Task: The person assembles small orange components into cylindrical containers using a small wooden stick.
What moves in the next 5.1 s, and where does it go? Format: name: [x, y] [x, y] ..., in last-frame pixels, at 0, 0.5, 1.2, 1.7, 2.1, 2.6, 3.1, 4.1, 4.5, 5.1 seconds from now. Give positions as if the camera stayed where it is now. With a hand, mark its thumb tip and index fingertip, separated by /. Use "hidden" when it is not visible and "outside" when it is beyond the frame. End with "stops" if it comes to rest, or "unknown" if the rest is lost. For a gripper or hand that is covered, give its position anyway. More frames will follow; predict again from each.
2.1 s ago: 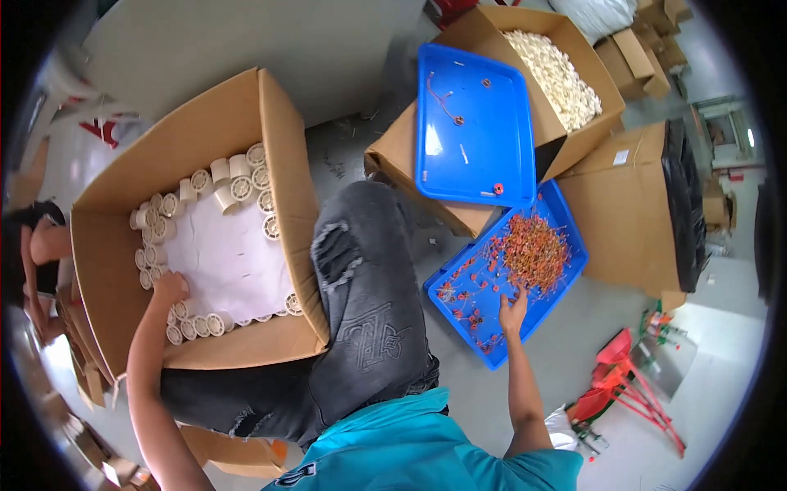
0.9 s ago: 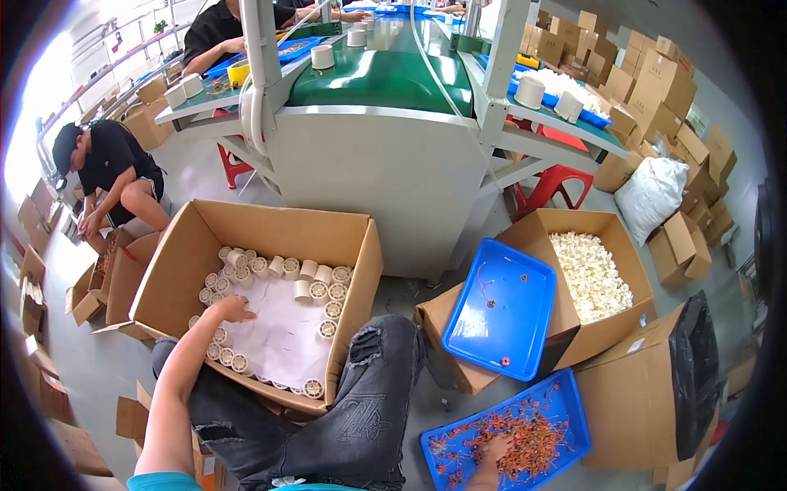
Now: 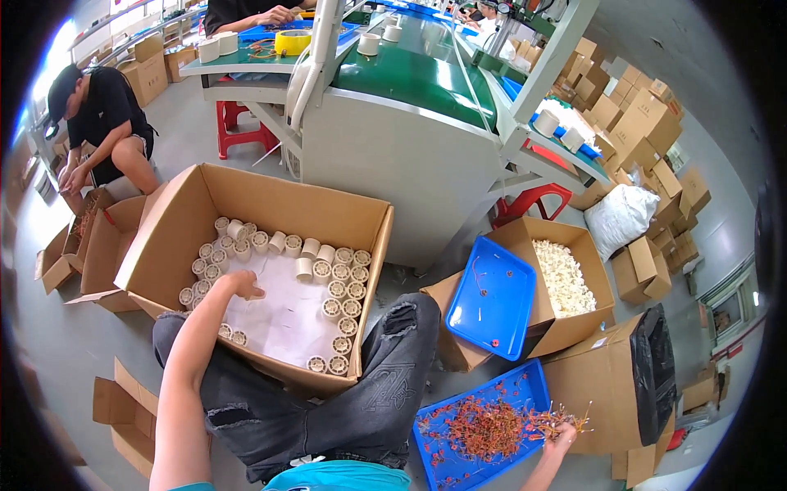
bunch of orange wired components: [556, 425] [598, 328] [489, 292] stops
white cylindrical container: hidden hidden hidden hidden hidden [289, 233] [262, 238] [256, 230] [252, 233] [258, 236]
small orange wired component: hidden hidden hidden hidden hidden [447, 241] [296, 230] [282, 228] [273, 236] [277, 242]
left hand: [265, 297]/[252, 285] [256, 296]/[242, 287] [261, 296]/[248, 283] [262, 295]/[249, 286] [266, 291]/[253, 284] [287, 230]/[301, 225] [279, 261]/[280, 243] [273, 234]/[252, 206] [271, 234]/[251, 209] [273, 239]/[256, 213]
right hand: [563, 427]/[563, 418] [603, 326]/[604, 328] [513, 302]/[524, 285] [511, 318]/[514, 319] [531, 313]/[534, 314] [472, 263]/[470, 249] [301, 234]/[297, 221] [306, 232]/[307, 217] [292, 242]/[292, 228] [294, 245]/[298, 237]

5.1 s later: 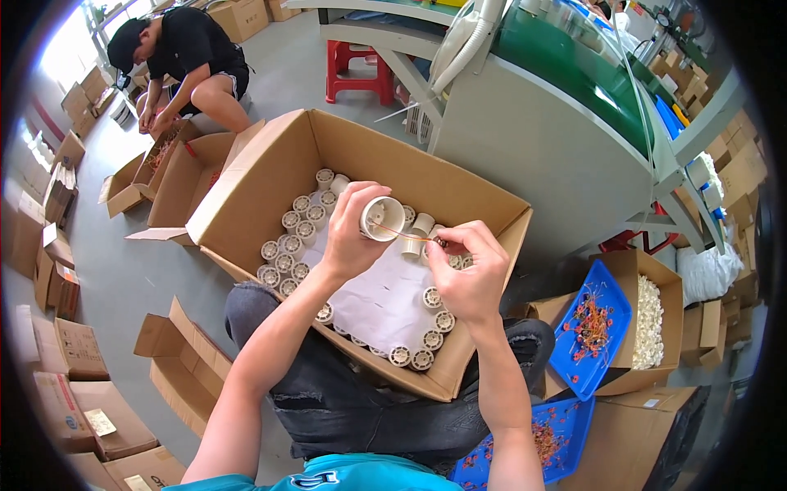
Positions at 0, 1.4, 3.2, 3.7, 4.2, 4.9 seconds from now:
white cylindrical container: [382, 218] [404, 254] [568, 72] [525, 15] stops
white cylindrical container: [412, 245] hidden [415, 251] [425, 245] [431, 236] [413, 242]
left hand: [400, 224]/[387, 193] [415, 273]/[420, 238] [402, 262]/[404, 244] [446, 263]/[439, 251] [441, 242]/[444, 226] [434, 250]/[428, 242]
right hand: [430, 244]/[439, 237] [409, 257]/[406, 244] [561, 71]/[591, 73] [529, 41]/[562, 28] [601, 334]/[603, 332] [591, 362]/[600, 354]

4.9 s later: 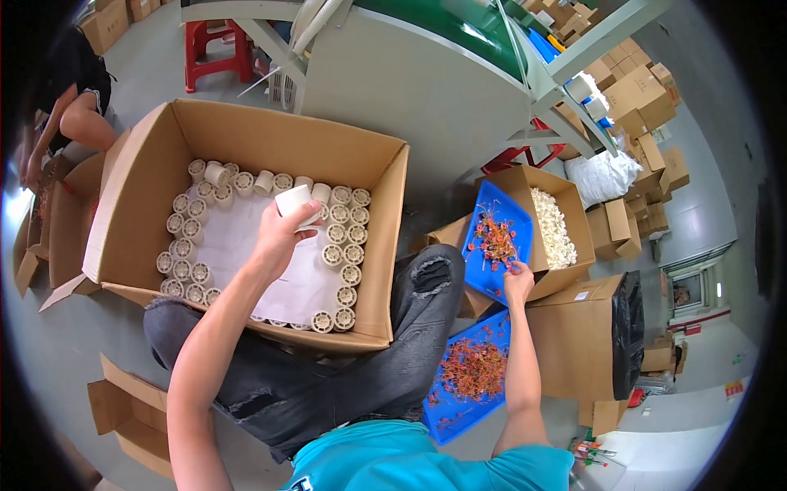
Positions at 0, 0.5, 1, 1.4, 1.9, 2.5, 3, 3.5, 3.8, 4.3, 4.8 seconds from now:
white cylindrical container: [296, 205] [307, 208] [257, 185] [249, 186] [253, 184] [255, 185] [277, 200] [292, 210] stops
small orange wired component: [508, 261] [447, 191] [300, 183] [308, 189] [322, 164] [292, 191] [293, 195] hidden hidden hidden hidden
left hand: [319, 206]/[311, 201] [332, 226]/[325, 199] [287, 203]/[274, 179] [285, 203]/[268, 182] [287, 199]/[268, 169] [267, 192]/[251, 156] [281, 205]/[277, 171] [299, 225]/[297, 189] stops
right hand: [506, 274]/[513, 264] [465, 205]/[469, 191] [313, 184]/[306, 170] [314, 197]/[309, 186] [350, 168]/[349, 156] [318, 192]/[319, 179] [299, 204]/[303, 189] [293, 215]/[290, 203] stops

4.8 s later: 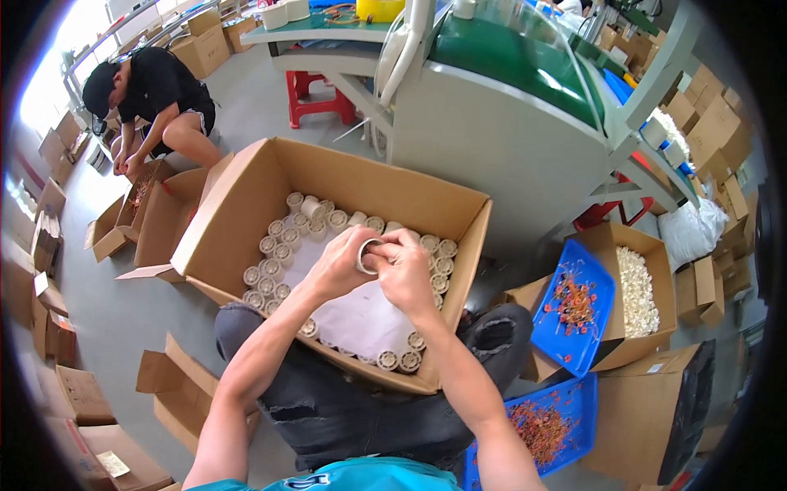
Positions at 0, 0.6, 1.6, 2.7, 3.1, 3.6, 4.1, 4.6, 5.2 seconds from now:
white cylindrical container: [369, 255] [447, 143] [446, 15] stops
white cylindrical container: hidden hidden hidden [385, 255] [332, 239] [342, 241] [338, 226] [333, 224] [338, 227]
small orange wired component: hidden hidden hidden [540, 269] [371, 229] [384, 240] [357, 227] [355, 235] [349, 237]
left hand: [378, 272]/[375, 237] [283, 284]/[284, 244] [282, 280]/[279, 257] [389, 268]/[402, 248] [342, 243]/[363, 234] [362, 264]/[360, 244] [355, 237]/[337, 204] [347, 232]/[330, 202] [348, 238]/[335, 206]
right hand: [367, 257]/[366, 246] [482, 143]/[483, 133] [551, 163]/[579, 139] [548, 254]/[549, 246] [375, 226]/[371, 214] [403, 237]/[396, 224] [391, 234]/[391, 220] [370, 248]/[371, 231] [364, 256]/[357, 241]

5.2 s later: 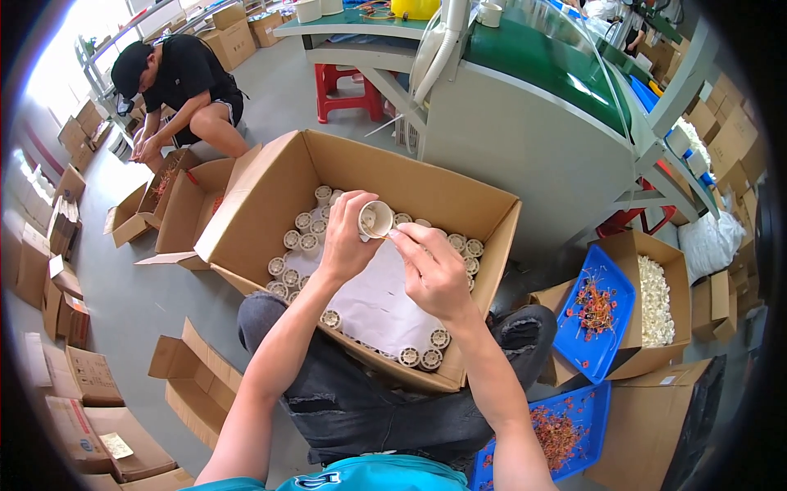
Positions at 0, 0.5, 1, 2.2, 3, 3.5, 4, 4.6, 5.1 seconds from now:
white cylindrical container: [375, 220] [399, 247] [397, 247] [406, 233] hidden hidden [489, 14] stops
white cylindrical container: hidden hidden hidden hidden hidden [316, 247] [404, 220] [409, 247] [388, 243]
small orange wired component: hidden hidden hidden hidden hidden hidden [588, 336] [617, 311] [435, 225]
left hand: [384, 231]/[373, 198] [408, 259]/[407, 224] [404, 259]/[405, 225] [414, 258]/[410, 215] [322, 246]/[327, 236] [313, 254]/[316, 231] [408, 240]/[410, 212] [420, 252]/[422, 242] [404, 266]/[427, 229]
right hand: [402, 249]/[397, 234] [397, 250]/[396, 238] [397, 251]/[396, 236] [400, 249]/[405, 231] [492, 22]/[517, 12] [594, 143]/[610, 121] [583, 342]/[590, 338] [620, 309]/[622, 303] [445, 231]/[441, 215]

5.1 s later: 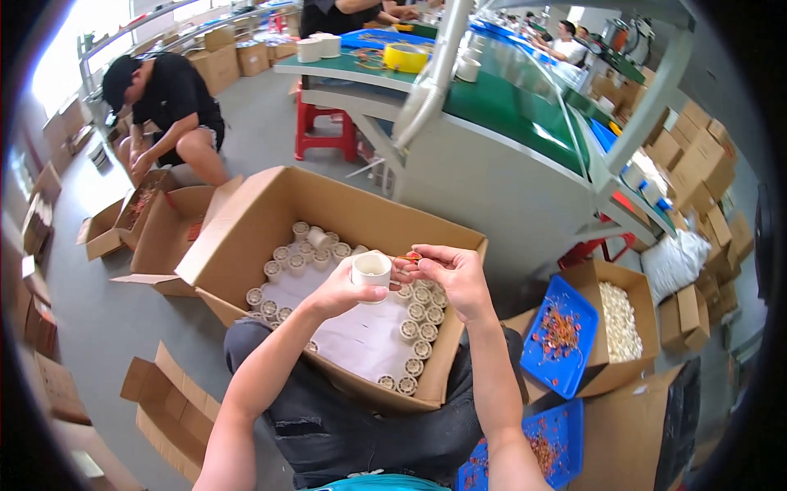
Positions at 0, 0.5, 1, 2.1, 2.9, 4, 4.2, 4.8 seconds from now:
white cylindrical container: [371, 273] [375, 272] [374, 270] [385, 284] [382, 286] [499, 87] [504, 76] hidden
left hand: [387, 292]/[405, 261] [391, 293]/[387, 273] [395, 279]/[381, 252] [390, 290]/[392, 263] [389, 294]/[392, 271] [200, 328]/[220, 327] [400, 186]/[465, 179] [261, 280]/[262, 260]
right hand: [420, 263]/[416, 249] [429, 253]/[430, 242] [415, 268]/[421, 258] [384, 286]/[382, 275] [385, 288]/[380, 277] [502, 77]/[509, 79] [498, 75]/[511, 66] [580, 294]/[595, 276]

